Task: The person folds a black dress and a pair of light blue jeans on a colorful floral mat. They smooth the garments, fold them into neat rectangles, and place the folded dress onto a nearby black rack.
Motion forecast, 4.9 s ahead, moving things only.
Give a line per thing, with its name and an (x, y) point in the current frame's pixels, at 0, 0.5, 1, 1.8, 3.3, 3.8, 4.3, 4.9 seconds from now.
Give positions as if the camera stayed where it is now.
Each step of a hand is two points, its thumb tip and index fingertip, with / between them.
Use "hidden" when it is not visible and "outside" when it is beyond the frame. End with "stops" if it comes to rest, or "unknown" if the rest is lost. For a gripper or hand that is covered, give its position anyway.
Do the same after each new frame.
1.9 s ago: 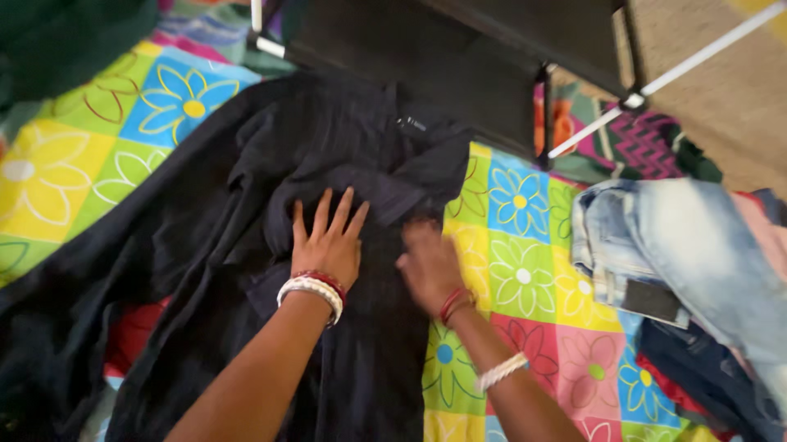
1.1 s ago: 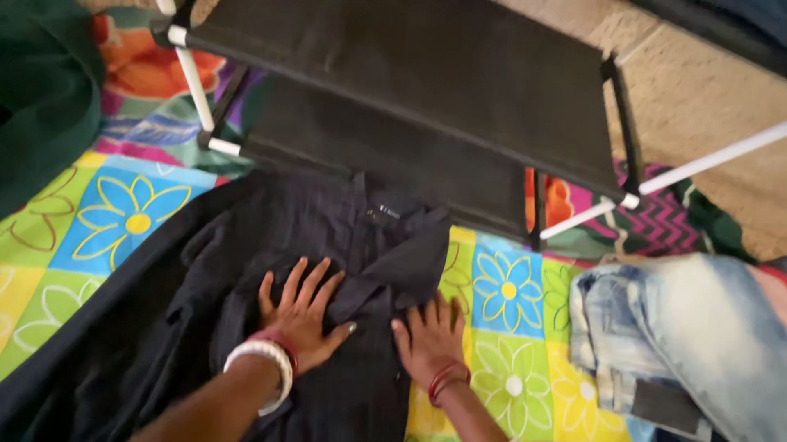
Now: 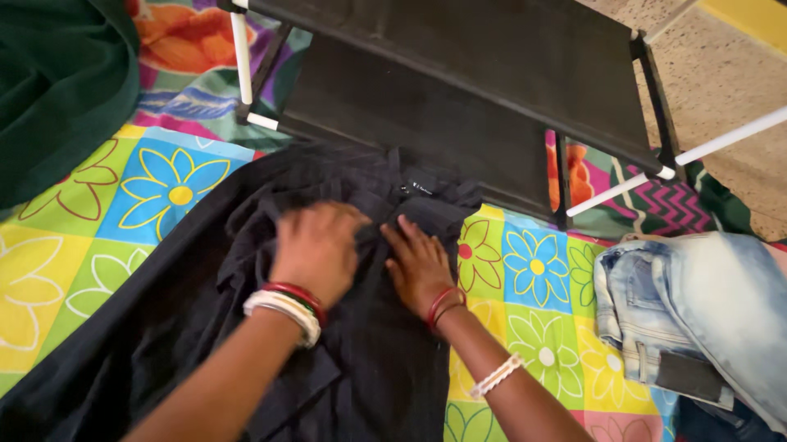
black long-sleeved dress: (314, 362) (321, 357) (338, 342) (347, 336) (331, 362) stops
left hand: (346, 247)/(357, 220) (363, 221)/(346, 188) (345, 208)/(337, 200) (340, 203)/(332, 191) (392, 264)/(392, 227) (384, 262)/(383, 226) stops
right hand: (391, 264)/(385, 229) (468, 226)/(465, 202) (491, 211)/(481, 208) (489, 200)/(482, 192) (416, 260)/(421, 224) (448, 217)/(467, 181) (413, 259)/(416, 221) (429, 248)/(442, 213)

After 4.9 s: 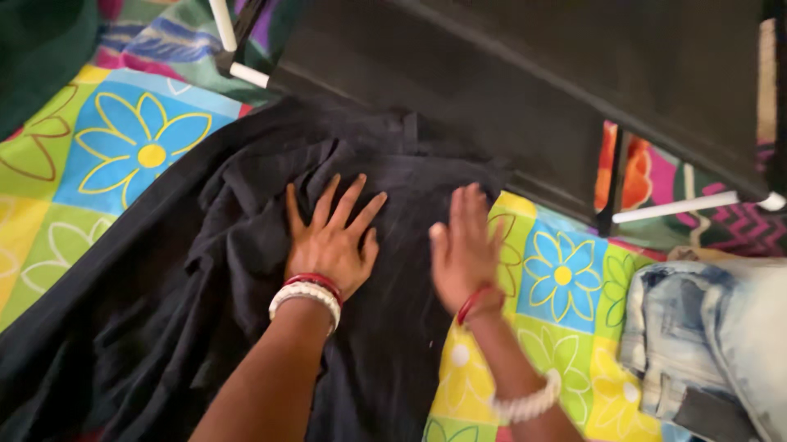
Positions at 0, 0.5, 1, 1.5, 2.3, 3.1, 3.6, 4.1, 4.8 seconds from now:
black long-sleeved dress: (307, 344) (313, 342) (281, 374) (257, 417) (286, 375) (260, 417) outside outside outside
left hand: (374, 232)/(385, 192) (373, 229)/(381, 192) (352, 335)/(364, 281) (254, 439)/(306, 384) (264, 393)/(278, 368) outside outside outside outside
right hand: (434, 226)/(456, 186) (384, 270)/(392, 226) (373, 262)/(386, 217) outside/(310, 405) (345, 332)/(350, 298) (411, 364)/(409, 332) outside outside outside

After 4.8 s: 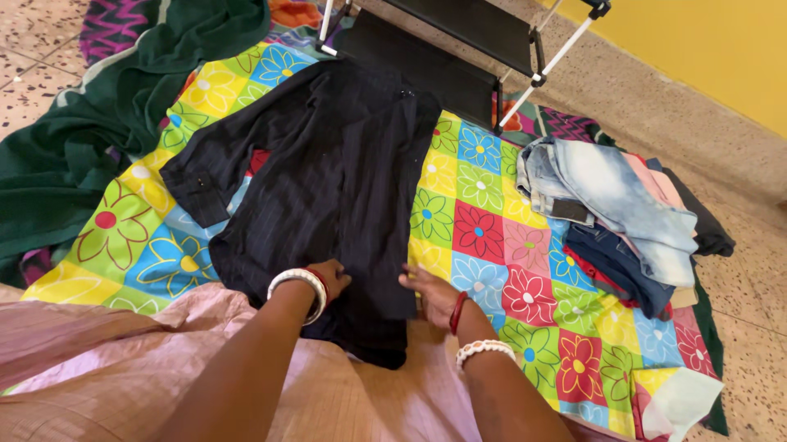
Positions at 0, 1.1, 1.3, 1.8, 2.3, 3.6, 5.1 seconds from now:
black long-sleeved dress: (332, 190) (341, 194) (338, 189) (331, 187) (336, 180) (363, 186) (374, 164)
left hand: (347, 279)/(338, 267) (300, 270)/(300, 251) (260, 252)/(253, 237) (245, 240)/(225, 226) (245, 212)/(246, 204) (320, 247)/(332, 225) (337, 94)/(317, 96)
right hand: (399, 281)/(397, 269) (357, 286)/(357, 263) (329, 283)/(326, 255) (250, 284)/(239, 254) (293, 219)/(286, 212) (364, 236)/(372, 231) (362, 144)/(361, 126)

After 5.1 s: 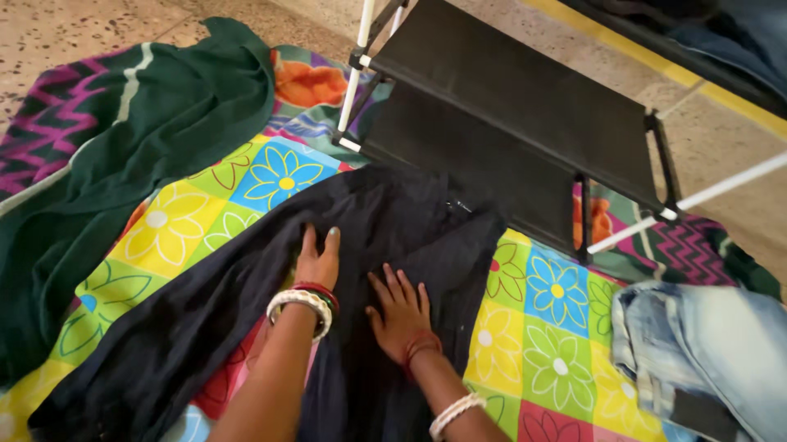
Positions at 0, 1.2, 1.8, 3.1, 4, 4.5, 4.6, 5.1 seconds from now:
black long-sleeved dress: (387, 344) (376, 369) (368, 377) (372, 368) (377, 370) (366, 374) stops
left hand: (335, 229)/(309, 219) (351, 300)/(357, 289) (345, 308)/(367, 305) (307, 345)/(302, 345) (312, 350)/(315, 344) (320, 342)/(316, 336) (301, 360)/(303, 343) (326, 353)/(310, 348)
right hand: (371, 305)/(373, 271) (416, 303)/(426, 267) (382, 339)/(387, 282) (433, 343)/(431, 348) (408, 359)/(417, 370) (394, 373)/(404, 376) (410, 375)/(419, 377) (372, 383)/(369, 361)

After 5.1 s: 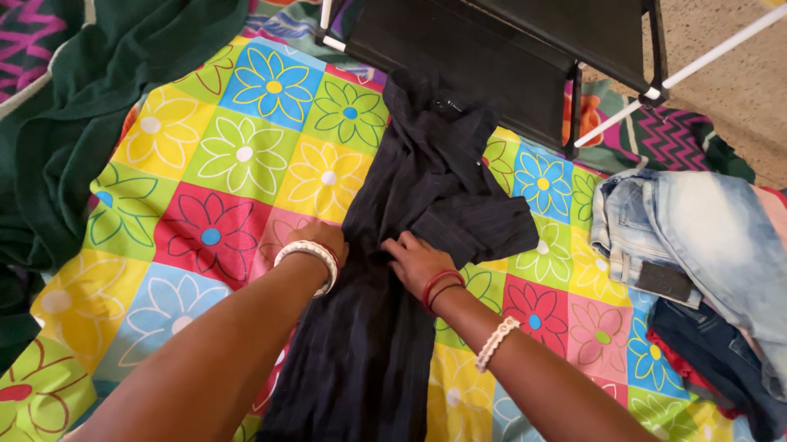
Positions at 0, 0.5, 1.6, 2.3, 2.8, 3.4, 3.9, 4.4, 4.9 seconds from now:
black long-sleeved dress: (381, 260) (383, 261) (384, 278) (399, 260) (382, 259) (386, 263) (393, 247) (413, 256) (427, 240)
left hand: (348, 246)/(332, 243) (331, 250)/(330, 240) outside/(368, 386) (372, 385)/(346, 333) (345, 387)/(320, 341) outside/(429, 429) (378, 279)/(374, 240) (394, 184)/(389, 153) (402, 179)/(390, 147)
right hand: (391, 267)/(386, 249) (423, 258)/(423, 257) (401, 264)/(363, 250) (364, 351)/(331, 327) (372, 241)/(360, 206) (361, 322)/(338, 294) (391, 254)/(378, 229) (430, 164)/(429, 140) (479, 134)/(483, 134)

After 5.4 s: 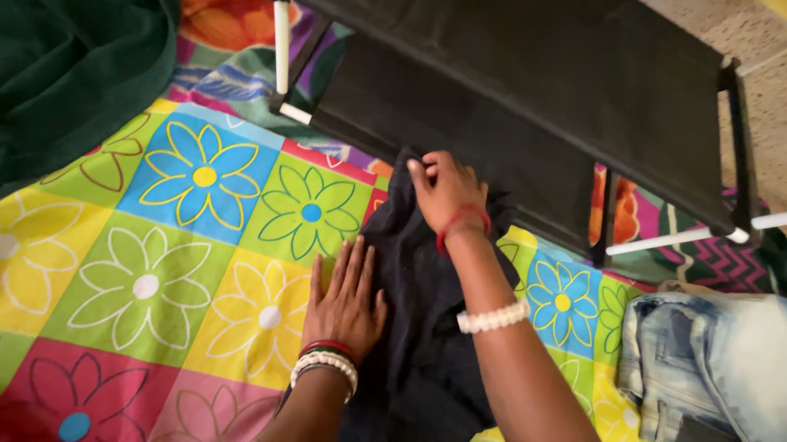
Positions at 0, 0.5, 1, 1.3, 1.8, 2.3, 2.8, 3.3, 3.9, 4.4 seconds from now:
black long-sleeved dress: (418, 387) (409, 380) (407, 385) (405, 381) (408, 377) (411, 391) (413, 390) (406, 393) (382, 401) (347, 438)
left hand: (381, 294)/(367, 246) (378, 292)/(383, 246) (380, 295)/(379, 248) (384, 297)/(380, 249) (384, 298)/(372, 255) (380, 298)/(372, 252) (381, 298)/(375, 253) (381, 295)/(375, 249) (376, 293)/(385, 248) outside
right hand: (415, 169)/(425, 168) (395, 165)/(415, 175) (398, 167)/(415, 172) (409, 139)/(414, 144) (381, 254)/(381, 220) (487, 263)/(498, 258) (484, 263)/(496, 245) (413, 256)/(428, 218) (422, 350)/(414, 302) (435, 437)/(422, 385)

